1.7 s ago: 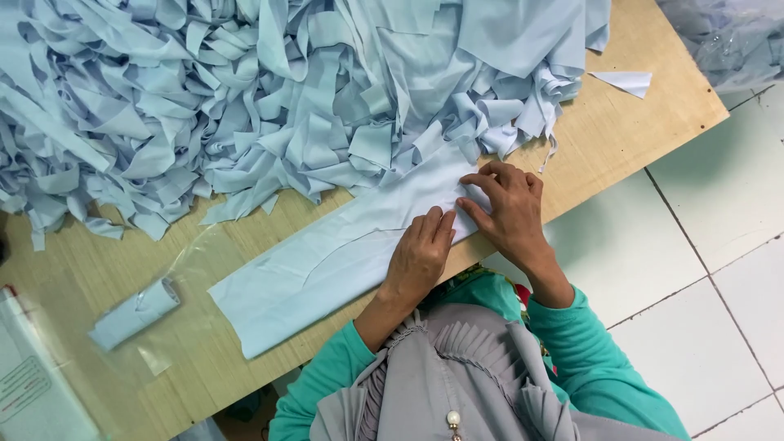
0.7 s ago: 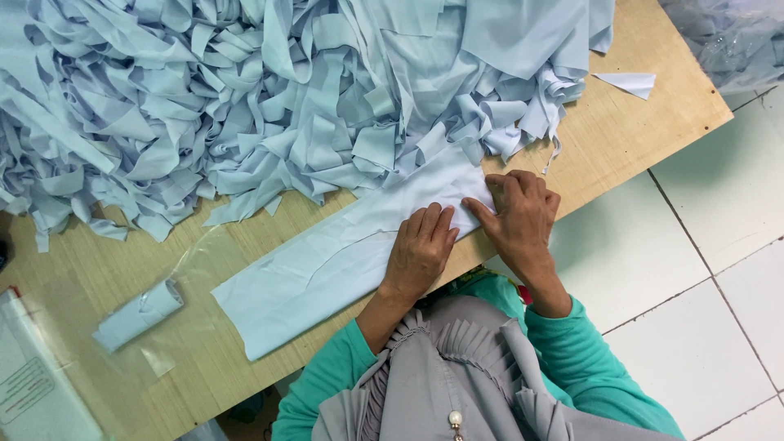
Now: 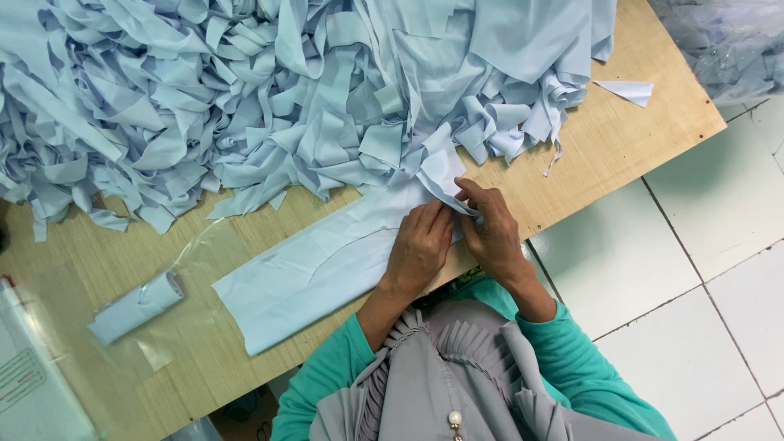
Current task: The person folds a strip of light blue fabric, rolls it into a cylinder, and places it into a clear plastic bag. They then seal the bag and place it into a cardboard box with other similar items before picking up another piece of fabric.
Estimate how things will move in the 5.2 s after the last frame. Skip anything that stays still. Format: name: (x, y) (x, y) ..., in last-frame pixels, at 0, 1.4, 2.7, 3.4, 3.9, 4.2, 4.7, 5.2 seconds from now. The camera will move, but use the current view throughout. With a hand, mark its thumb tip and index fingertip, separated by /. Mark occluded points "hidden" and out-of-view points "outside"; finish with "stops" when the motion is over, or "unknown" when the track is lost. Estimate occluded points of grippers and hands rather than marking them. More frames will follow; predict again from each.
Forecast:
light blue fabric strip: (345, 257) (339, 264) (326, 267) (327, 263) (325, 261) (325, 261) (326, 262) (313, 267)
left hand: (451, 223)/(451, 207) (430, 222)/(437, 213) (398, 234)/(403, 217) (414, 283)/(409, 258) (416, 274)/(410, 246) (415, 274)/(411, 248) (415, 275)/(409, 248) (386, 272)/(384, 244)
right hand: (461, 212)/(459, 179) (449, 233)/(462, 230) (441, 252)/(424, 246) (439, 248)/(427, 238) (429, 259)/(413, 254) (426, 259)/(420, 249) (421, 253)/(445, 245) (404, 266)/(401, 254)

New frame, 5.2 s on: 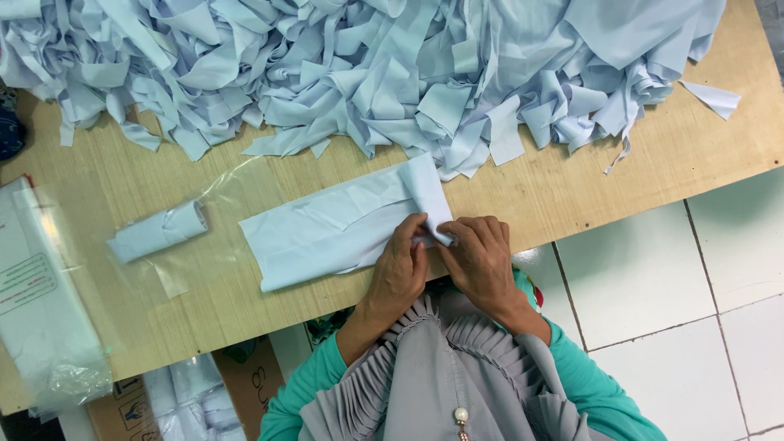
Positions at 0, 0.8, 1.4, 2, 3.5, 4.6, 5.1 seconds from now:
light blue fabric strip: (347, 224) (344, 222) (345, 222) (345, 223) (340, 231) (360, 236) (362, 236)
left hand: (422, 243)/(426, 214) (418, 213)/(424, 183) (416, 216)/(426, 202) (416, 212)/(422, 197) (440, 239)/(420, 238) (429, 301)/(424, 282) (411, 296)/(410, 280)
right hand: (440, 241)/(441, 227) (443, 250)/(434, 229) (442, 241)/(432, 234) (433, 247)/(431, 243) (430, 208)/(417, 210) (452, 249)/(438, 247) (429, 243)/(421, 237)

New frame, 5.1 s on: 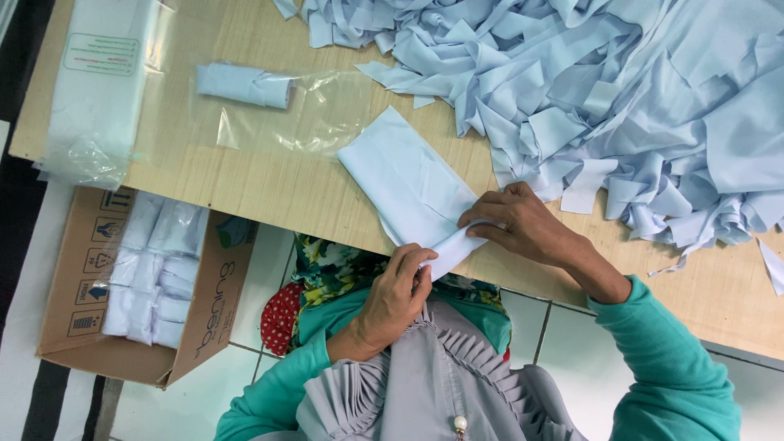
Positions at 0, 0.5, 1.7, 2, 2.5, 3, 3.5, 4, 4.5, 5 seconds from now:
light blue fabric strip: (416, 191) (411, 191) (412, 189) (413, 187) (412, 186) (408, 182) (402, 174) (402, 168) stops
left hand: (427, 266)/(435, 252) (420, 262)/(429, 254) (415, 231)/(413, 231) (415, 233)/(419, 232) (420, 248)/(419, 236) (416, 242)/(419, 236) (423, 244)/(411, 237) (400, 221)/(410, 206) (398, 220)/(409, 216) (396, 234)/(416, 231)
right hand: (468, 233)/(462, 225) (465, 225)/(470, 216) (448, 252)/(435, 245) (444, 248)/(434, 237) (449, 251)/(437, 247) (476, 234)/(455, 219) (456, 206)/(458, 205) (445, 186)/(444, 181) (442, 189)/(440, 187) (439, 199)/(433, 198)

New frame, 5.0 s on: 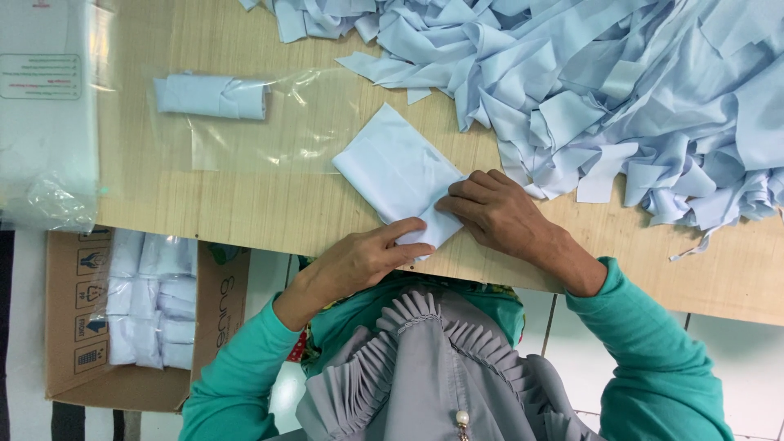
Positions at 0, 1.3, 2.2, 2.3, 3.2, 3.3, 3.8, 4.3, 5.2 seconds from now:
light blue fabric strip: (402, 179) (404, 180) (428, 191) (428, 190) (427, 182) (427, 182) (430, 181) (429, 172) (426, 160)
left hand: (407, 254)/(429, 248) (434, 250)/(419, 241) (406, 248)/(409, 233) (404, 243)/(407, 225) (397, 211)/(399, 203) (398, 211)/(400, 207) (415, 239)/(409, 205) (391, 204)/(394, 182) (401, 196)/(399, 167)
right hand: (450, 208)/(443, 208) (465, 222)/(451, 211) (464, 231)/(459, 221) (464, 225)/(456, 214) (461, 201)/(459, 197) (462, 200)/(460, 196) (460, 231)/(464, 205) (462, 178)/(462, 172) (453, 175)/(461, 163)

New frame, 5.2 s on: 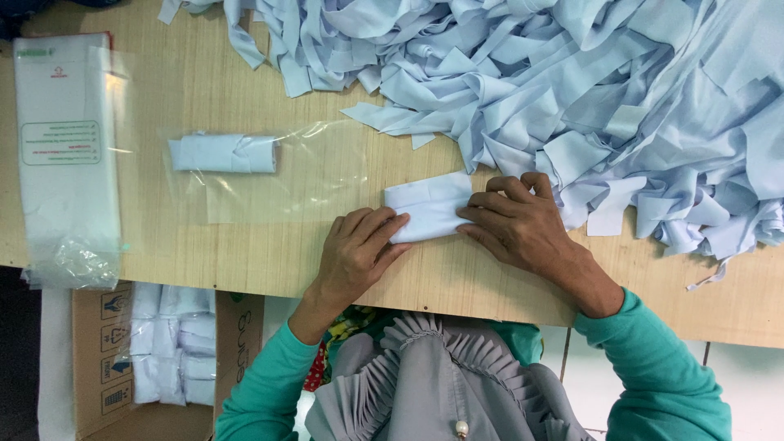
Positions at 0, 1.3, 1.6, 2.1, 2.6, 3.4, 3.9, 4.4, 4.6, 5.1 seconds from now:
light blue fabric strip: (430, 208) (413, 216) (427, 208) (426, 228) (424, 252) (422, 271) (435, 238) (404, 249) (403, 234) (420, 208)
left hand: (407, 243)/(404, 216) (398, 233)/(362, 190) (400, 234)/(367, 200) (444, 213)/(442, 184) (459, 238)/(452, 220) (457, 265)/(449, 264) (447, 258)/(452, 234) (399, 261)/(398, 230) (389, 259)/(389, 225) (357, 220)/(355, 200)
right hand: (457, 224)/(465, 211) (429, 209)/(434, 197) (438, 201)/(435, 196) (447, 204)/(450, 173) (430, 226)/(431, 210) (432, 242)/(429, 219) (452, 208)/(449, 193) (426, 252)/(417, 217) (431, 231)/(429, 202) (443, 214)/(441, 192)

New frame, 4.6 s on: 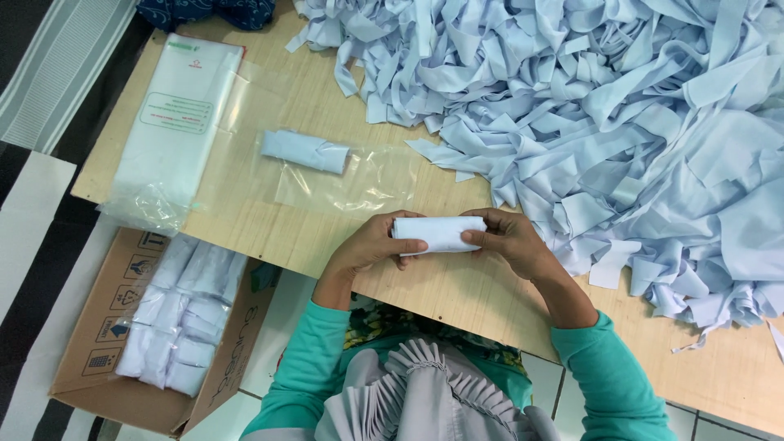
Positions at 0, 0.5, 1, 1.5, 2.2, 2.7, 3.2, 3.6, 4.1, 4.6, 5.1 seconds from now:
light blue fabric strip: (437, 234) (454, 217) (458, 207) (446, 213) (427, 205) (401, 214) (404, 213) (403, 215) (395, 215) (374, 220) (349, 213)
clear plastic bag: (337, 175) (337, 175) (339, 176) (348, 188) (344, 188) (338, 191) (357, 198) (370, 197) (374, 199) (379, 203) (363, 201)
rolled light blue fabric bundle: (305, 152) (305, 152) (305, 152) (317, 162) (314, 163) (319, 170) (328, 167) (342, 171) (346, 176) (350, 178) (342, 175)
left hand: (425, 247)/(427, 225) (404, 213)/(404, 199) (402, 200)/(395, 200) (398, 201)/(399, 202) (412, 208)/(409, 205) (424, 216)/(421, 211) (363, 192)/(379, 173) (343, 188)/(355, 165) (371, 214)/(366, 173) (377, 227)/(365, 172) (397, 233)/(397, 190)
right hand: (461, 237)/(461, 217) (474, 224)/(474, 209) (482, 219)/(479, 201) (468, 223)/(470, 209) (445, 212)/(445, 202) (422, 217)/(431, 202) (428, 210)/(435, 197) (427, 212)/(430, 200) (418, 208)/(431, 197) (414, 223)/(415, 213) (399, 232)/(409, 224)

